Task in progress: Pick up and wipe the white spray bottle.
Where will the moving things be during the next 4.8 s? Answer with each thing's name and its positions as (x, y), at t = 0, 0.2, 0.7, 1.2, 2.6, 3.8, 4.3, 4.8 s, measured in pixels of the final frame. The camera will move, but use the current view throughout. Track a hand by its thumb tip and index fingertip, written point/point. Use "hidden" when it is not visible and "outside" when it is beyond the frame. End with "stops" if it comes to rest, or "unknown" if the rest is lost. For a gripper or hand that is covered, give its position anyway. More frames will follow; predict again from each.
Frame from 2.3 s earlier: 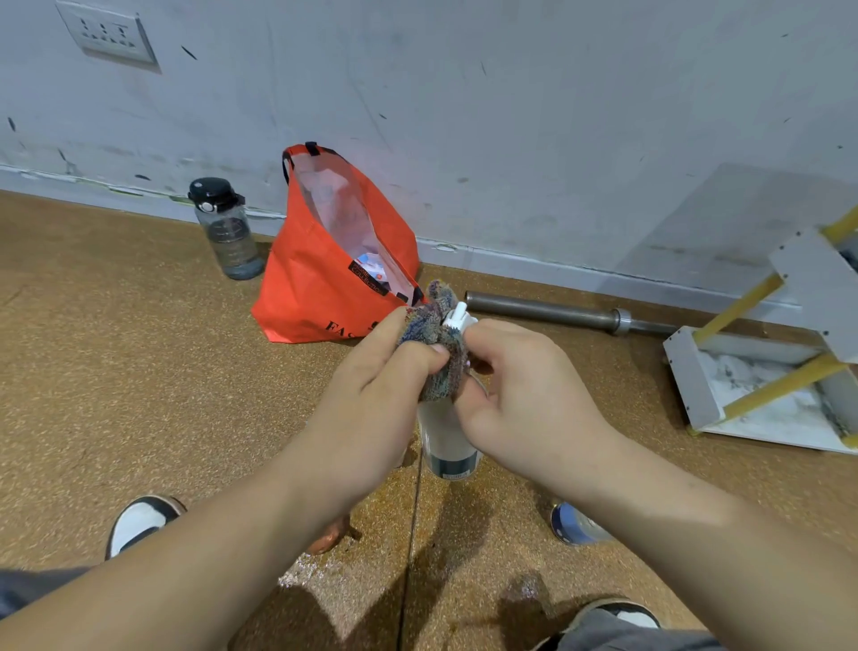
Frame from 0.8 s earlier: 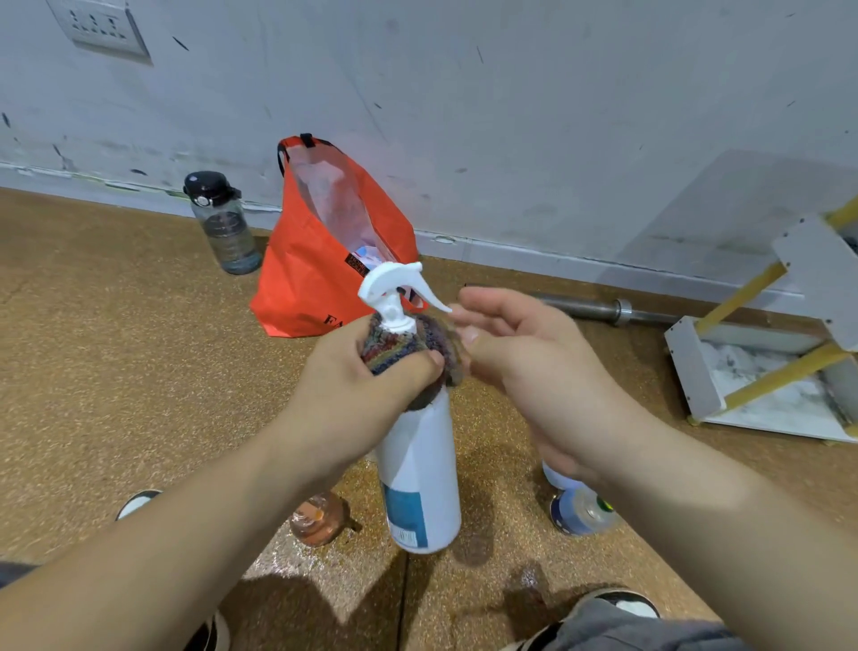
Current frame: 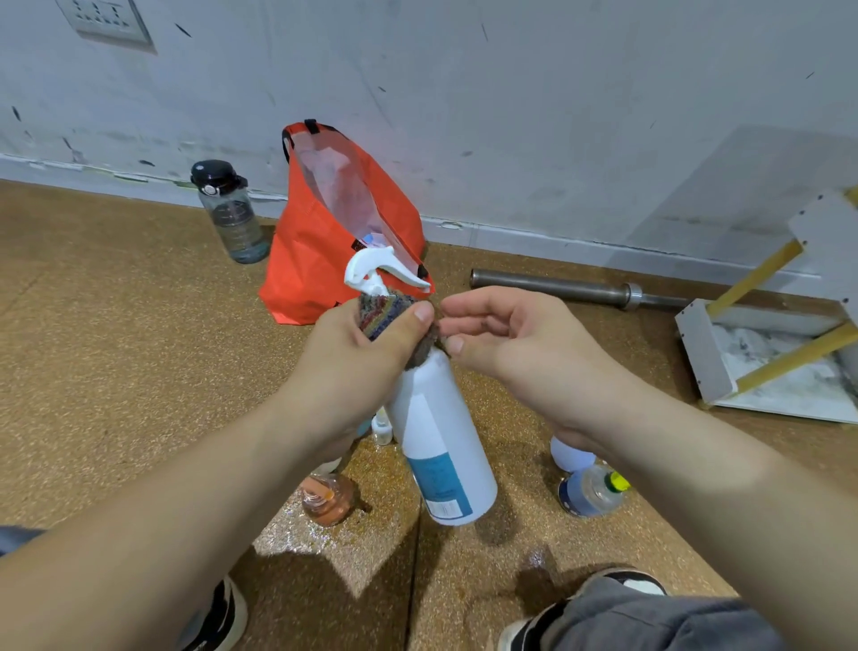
white spray bottle with teal label: (434, 419) (439, 430) (439, 446) (430, 420) (451, 375) (549, 425) (559, 364) (581, 393)
gray multicolored cleaning cloth: (398, 325) (402, 331) (439, 352) (407, 343) (415, 330) (475, 435) (520, 405) (525, 424)
left hand: (424, 309)/(425, 319) (422, 305)/(433, 327) (450, 341)/(463, 336) (444, 348)/(436, 345) (412, 299)/(431, 317) (490, 386)/(478, 414) (531, 378)/(515, 394) (535, 394)/(527, 408)
right hand: (453, 349)/(444, 309) (452, 337)/(446, 308) (468, 316)/(461, 323) (438, 323)/(475, 344) (452, 318)/(469, 330) (566, 380)/(587, 394) (583, 346)/(600, 356) (604, 393)/(612, 403)

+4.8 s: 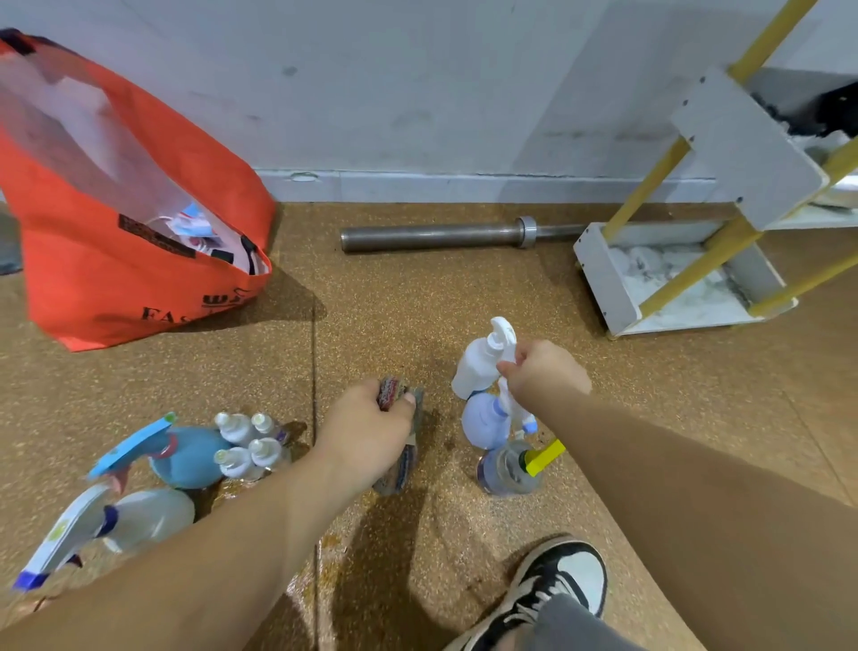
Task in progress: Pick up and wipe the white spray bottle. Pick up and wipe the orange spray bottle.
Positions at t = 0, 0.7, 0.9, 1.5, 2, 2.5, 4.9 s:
white spray bottle with teal label: (480, 362) (491, 349) stops
gray multicolored cleaning cloth: (401, 436) (232, 635) outside outside outside outside outside
left hand: (409, 391)/(399, 415) (211, 565)/(233, 567) outside outside (9, 650)/outside outside unknown
right hand: (503, 359)/(515, 368) (259, 479)/(292, 498) (198, 593)/(223, 614) (73, 645)/(96, 605) (109, 604)/(127, 606) (29, 628)/(5, 639) outside

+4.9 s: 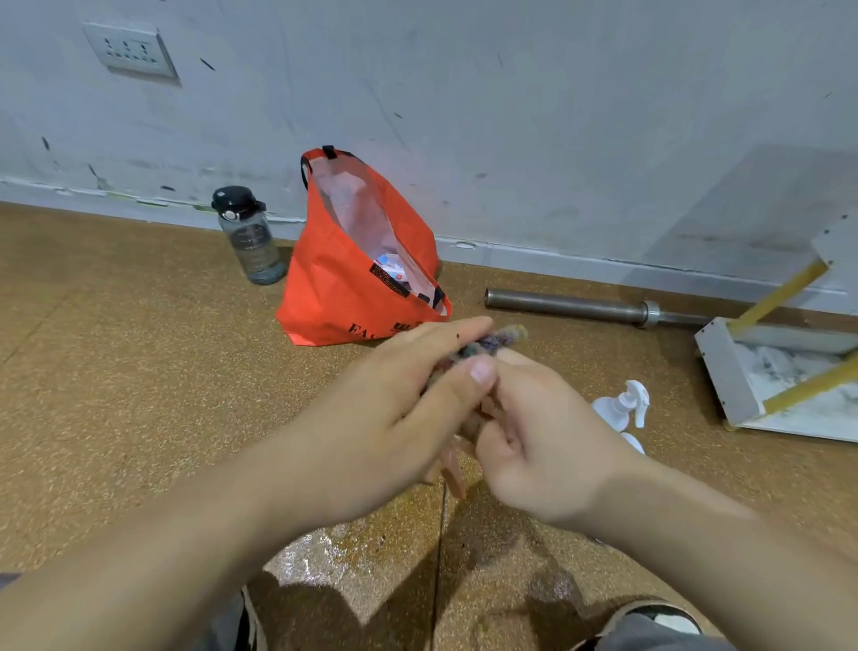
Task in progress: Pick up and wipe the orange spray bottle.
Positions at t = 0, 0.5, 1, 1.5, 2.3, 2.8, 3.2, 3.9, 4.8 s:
orange translucent spray bottle: (456, 456) (449, 443) (473, 439) (488, 445) (471, 395) (504, 435) (466, 452) (511, 471) (504, 494)
gray multicolored cleaning cloth: (480, 348) (404, 341) (463, 363) (457, 369) (440, 403) (447, 377) (404, 372) (405, 265) (427, 398)
left hand: (498, 342)/(497, 320) (392, 251)/(437, 330) (468, 386)/(479, 317) (463, 383)/(474, 345) (468, 337)/(469, 381) (463, 388)/(475, 352) (417, 312)/(417, 340) (422, 245)/(431, 254) (463, 342)/(449, 343)
right hand: (479, 416)/(459, 412) (449, 413)/(439, 418) (486, 400)/(469, 398) (481, 392)/(480, 397) (486, 391)/(482, 383) (481, 375)/(489, 384) (454, 386)/(453, 374) (448, 364)/(477, 407) (445, 406)/(470, 424)

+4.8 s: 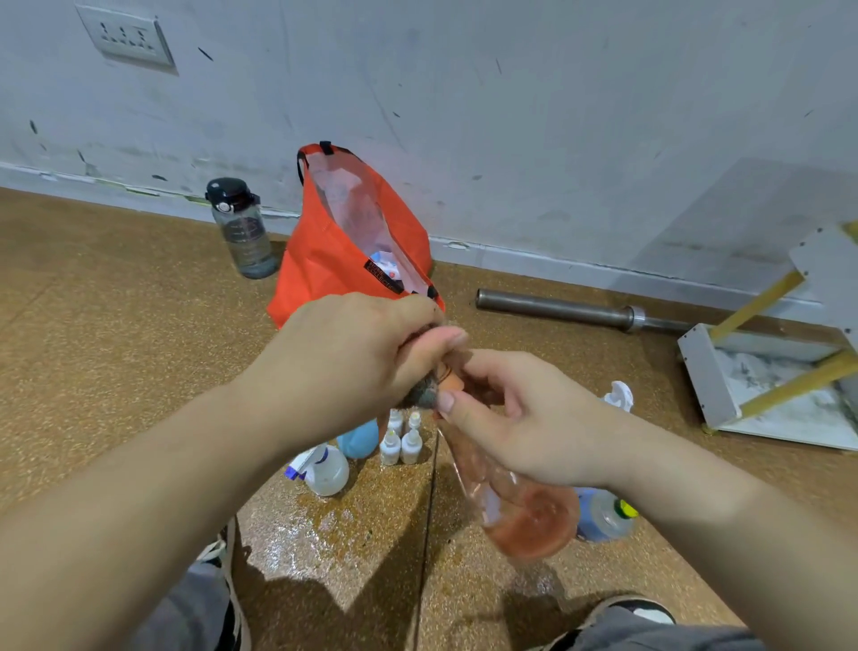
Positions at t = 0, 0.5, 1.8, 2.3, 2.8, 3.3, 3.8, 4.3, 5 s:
orange translucent spray bottle: (499, 477) (490, 469) (480, 458) (486, 440) (478, 405) (474, 420) (501, 446) (482, 399) (503, 355)
gray multicolored cleaning cloth: (425, 387) (425, 364) (366, 318) (406, 326) (410, 353) (435, 382) (496, 373) (465, 368) (493, 365)
left hand: (461, 332)/(446, 335) (439, 301)/(439, 325) (361, 240)/(336, 301) (389, 265)/(401, 294) (380, 294)/(419, 301) (448, 330)/(481, 351) (500, 401)/(487, 328) (451, 340)/(473, 360) (497, 395)/(480, 325)
right hand: (441, 396)/(465, 414) (450, 390)/(465, 400) (462, 373)/(460, 388) (470, 345)/(466, 365) (498, 323)/(494, 338) (494, 319)/(483, 336) (498, 318)/(485, 332) (495, 314)/(482, 328) (500, 314)/(484, 324)

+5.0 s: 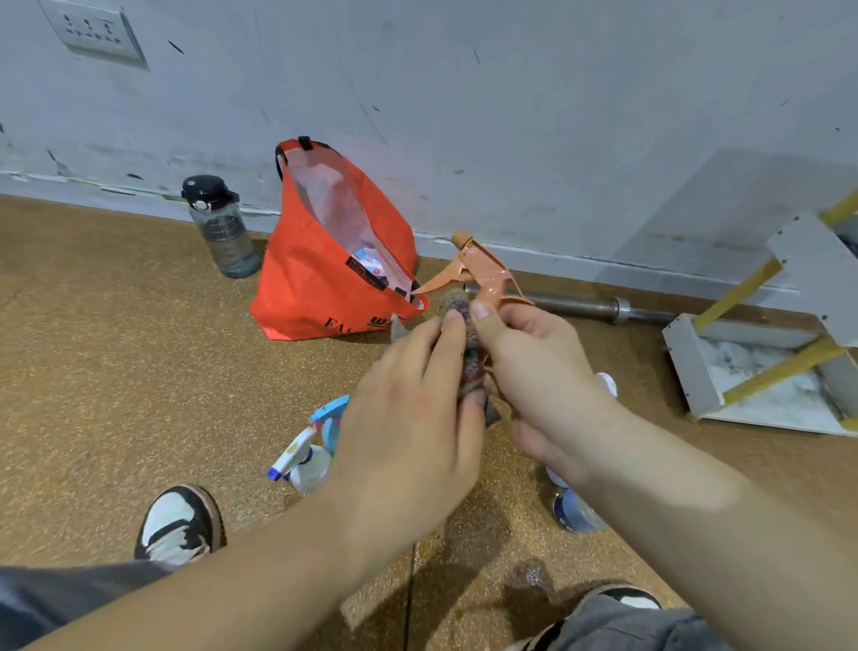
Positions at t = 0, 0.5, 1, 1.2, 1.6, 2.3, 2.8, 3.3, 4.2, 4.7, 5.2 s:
orange translucent spray bottle: (480, 349) (474, 360) (448, 399) (464, 407) (442, 418) (448, 431) (464, 416) (479, 379) (460, 375) (454, 405) (492, 355)
gray multicolored cleaning cloth: (468, 360) (414, 390) (404, 423) (450, 386) (415, 364) (422, 397) (431, 380) (448, 397) (413, 464) (429, 370) (482, 392)
left hand: (472, 390)/(455, 319) (408, 361)/(434, 374) (409, 350)/(438, 385) (453, 369)/(453, 369) (432, 334)/(444, 376) (436, 309)/(463, 350) (447, 364)/(454, 369) (474, 395)/(456, 338) (406, 359)/(437, 391) (436, 298)/(451, 338) (505, 451)/(493, 363)
right hand: (476, 308)/(460, 319) (508, 286)/(501, 300) (464, 314)/(458, 313) (466, 318)/(463, 321) (457, 310)/(437, 332) (447, 308)/(448, 346) (467, 291)/(463, 330) (490, 278)/(479, 307) (495, 266)/(468, 293) (473, 291)/(459, 321) (488, 284)/(475, 331)

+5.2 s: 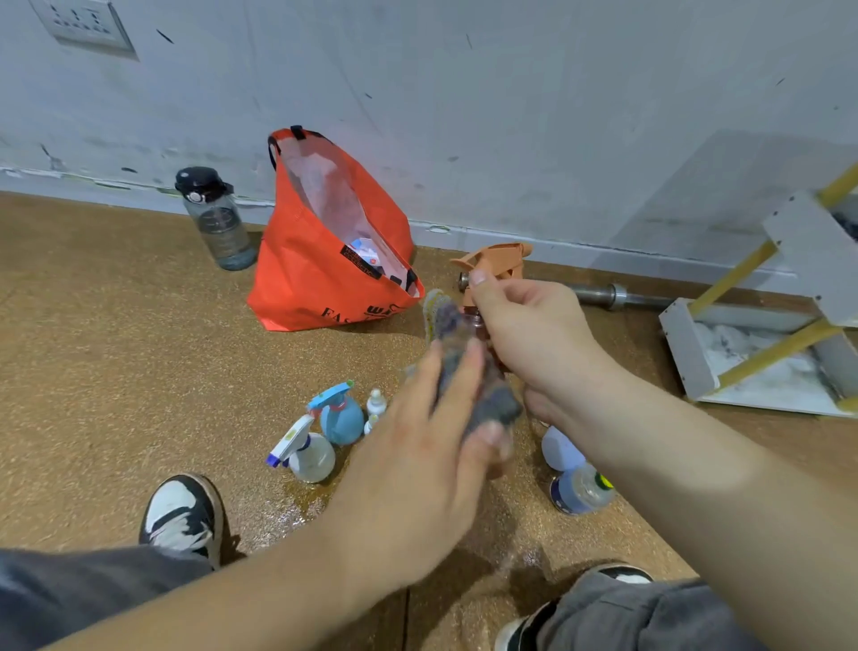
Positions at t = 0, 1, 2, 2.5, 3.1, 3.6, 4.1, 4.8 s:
orange translucent spray bottle: (481, 336) (492, 325) (461, 342) (466, 381) (473, 369) (469, 358) (447, 354) (457, 386)
gray multicolored cleaning cloth: (469, 369) (460, 353) (409, 433) (448, 345) (427, 353) (417, 415) (389, 402) (448, 342)
left hand: (492, 426)/(480, 341) (465, 377)/(471, 322) (406, 344)/(461, 380) (431, 324)/(458, 344) (438, 354)/(443, 339) (406, 351)/(436, 371) (392, 345)/(438, 371) (445, 334)/(450, 311)
right hand: (476, 265)/(464, 313) (515, 242)/(503, 273) (477, 251)/(461, 256) (467, 274)/(456, 305) (476, 278)/(470, 298) (493, 268)/(487, 280) (477, 259)/(470, 275) (464, 276)/(456, 284)

